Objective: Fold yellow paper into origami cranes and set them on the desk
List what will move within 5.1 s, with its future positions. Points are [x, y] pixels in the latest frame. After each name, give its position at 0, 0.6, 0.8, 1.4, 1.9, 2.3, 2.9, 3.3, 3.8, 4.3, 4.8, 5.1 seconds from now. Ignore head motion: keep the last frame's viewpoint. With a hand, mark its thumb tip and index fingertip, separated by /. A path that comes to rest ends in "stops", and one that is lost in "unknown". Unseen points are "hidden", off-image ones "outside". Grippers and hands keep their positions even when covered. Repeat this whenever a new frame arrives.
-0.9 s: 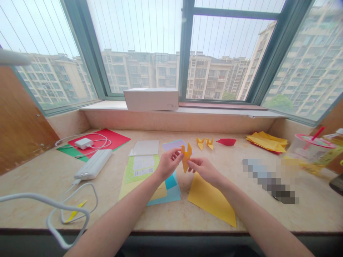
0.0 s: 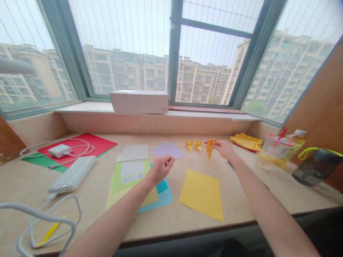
yellow origami crane: [210, 148] [206, 145] [204, 144] [199, 141] [198, 141] [198, 134] stops
yellow square paper sheet: [202, 193] [202, 193] [202, 193] [202, 193] [202, 193] [202, 193] [202, 193] [202, 193] [204, 195] [185, 165] [178, 156] [178, 153]
left hand: [175, 160]/[175, 165] [175, 162]/[175, 167] [175, 161]/[174, 167] [175, 161]/[174, 168] [174, 162]/[174, 168] [174, 163]/[174, 169] [173, 163]/[173, 169] [171, 161]/[169, 169] [177, 167]/[176, 173] [177, 158]/[181, 162] [169, 155]/[171, 156] [171, 156]/[171, 155]

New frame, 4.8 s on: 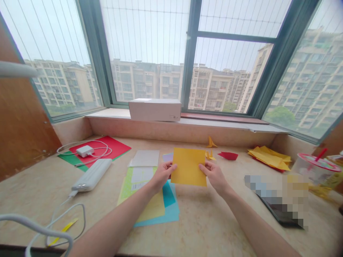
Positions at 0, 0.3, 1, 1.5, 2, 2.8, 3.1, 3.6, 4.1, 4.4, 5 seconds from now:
yellow square paper sheet: [189, 167] [189, 163] [187, 157] [186, 172] [187, 168] [184, 170] [188, 174] [193, 166] [192, 165] [193, 166] [188, 166]
left hand: [180, 166]/[182, 166] [182, 168]/[182, 166] [184, 166]/[181, 166] [181, 165]/[184, 165] [184, 167]/[185, 164] [184, 171]/[185, 166] [184, 171]/[187, 165] [182, 168]/[183, 163] [181, 166]/[182, 163] [181, 166]/[182, 163] [183, 168]/[189, 167]
right hand: [200, 166]/[197, 165] [200, 166]/[199, 161] [203, 164]/[203, 162] [204, 165]/[202, 163] [201, 166]/[198, 161] [189, 185]/[183, 173] [193, 175]/[191, 164] [207, 163]/[195, 159] [203, 164]/[202, 159] [202, 166]/[200, 160] [191, 184]/[187, 166]

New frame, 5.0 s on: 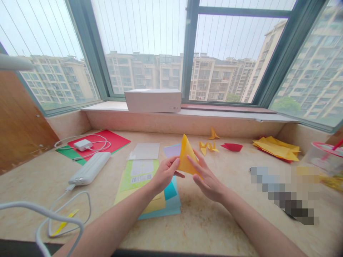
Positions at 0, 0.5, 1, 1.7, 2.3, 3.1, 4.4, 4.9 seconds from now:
yellow square paper sheet: [188, 158] [190, 157] [195, 161] [199, 163] [191, 161] [192, 160] [198, 179] [195, 181]
left hand: [182, 159]/[189, 158] [186, 165]/[189, 161] [187, 164]/[187, 162] [179, 158]/[181, 159] [182, 160]/[183, 158] [182, 159]/[184, 160] [191, 167]/[191, 164] [188, 164]/[189, 169]
right hand: [192, 176]/[187, 157] [194, 168]/[190, 154] [196, 163]/[201, 147] [213, 152]/[199, 149] [202, 157]/[197, 151] [202, 163]/[198, 154] [194, 167]/[190, 164] [195, 167]/[190, 162]

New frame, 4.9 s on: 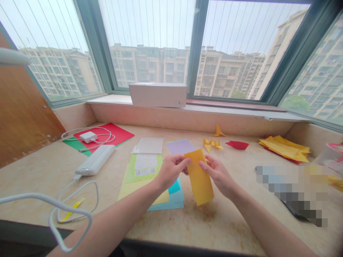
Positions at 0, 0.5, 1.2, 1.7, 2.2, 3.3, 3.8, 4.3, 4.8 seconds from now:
yellow square paper sheet: [199, 177] [200, 181] [200, 179] [200, 179] [204, 186] [204, 200] [204, 168] [197, 169] [196, 181]
left hand: [193, 160]/[194, 165] [193, 159]/[193, 164] [194, 163]/[195, 164] [193, 161]/[195, 164] [195, 164]/[193, 169] [195, 171]/[192, 178] [191, 163]/[187, 168] [195, 165]/[195, 168] [195, 164]/[199, 165]
right hand: [200, 162]/[194, 158] [201, 161]/[196, 161] [201, 161]/[197, 162] [201, 163]/[197, 162] [202, 160]/[196, 163] [193, 180]/[201, 191] [214, 152]/[212, 155] [211, 156]/[207, 156] [203, 164]/[198, 168]

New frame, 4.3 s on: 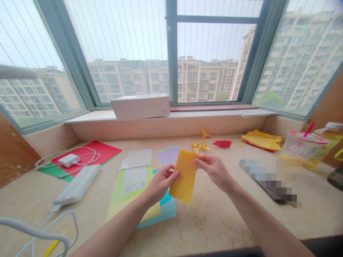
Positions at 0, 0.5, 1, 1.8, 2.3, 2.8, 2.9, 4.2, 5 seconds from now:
yellow square paper sheet: [184, 176] [184, 188] [185, 186] [199, 164] [168, 163] [182, 181] [182, 179] [182, 182] [203, 153]
left hand: [182, 172]/[183, 174] [181, 171]/[186, 171] [180, 169]/[184, 173] [184, 177]/[182, 186] [170, 160]/[176, 159] [184, 176]/[189, 174] [184, 175]/[187, 177] [185, 178]/[187, 181] [180, 171]/[182, 180]
right hand: [195, 161]/[192, 161] [188, 170]/[186, 175] [190, 166]/[186, 169] [211, 146]/[210, 150] [178, 191]/[175, 188] [187, 165]/[183, 166] [188, 165]/[185, 167] [192, 159]/[189, 158] [213, 146]/[211, 146]

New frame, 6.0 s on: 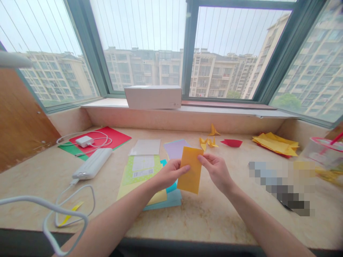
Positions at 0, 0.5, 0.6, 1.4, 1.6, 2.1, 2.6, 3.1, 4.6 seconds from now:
yellow square paper sheet: [190, 170] [191, 170] [190, 170] [190, 182] [188, 194] [197, 177] [186, 152] [177, 152] [198, 147]
left hand: [192, 168]/[195, 168] [191, 167]/[194, 170] [191, 168]/[194, 170] [191, 176]/[182, 183] [193, 185]/[182, 190] [188, 171]/[178, 181] [187, 153]/[192, 158] [180, 151]/[183, 149] [192, 161]/[194, 165]
right hand: [199, 157]/[195, 157] [199, 158]/[195, 157] [199, 157]/[195, 157] [199, 165]/[197, 150] [193, 180]/[192, 180] [204, 167]/[203, 171] [197, 162]/[192, 163] [191, 158]/[189, 156] [208, 146]/[198, 146]

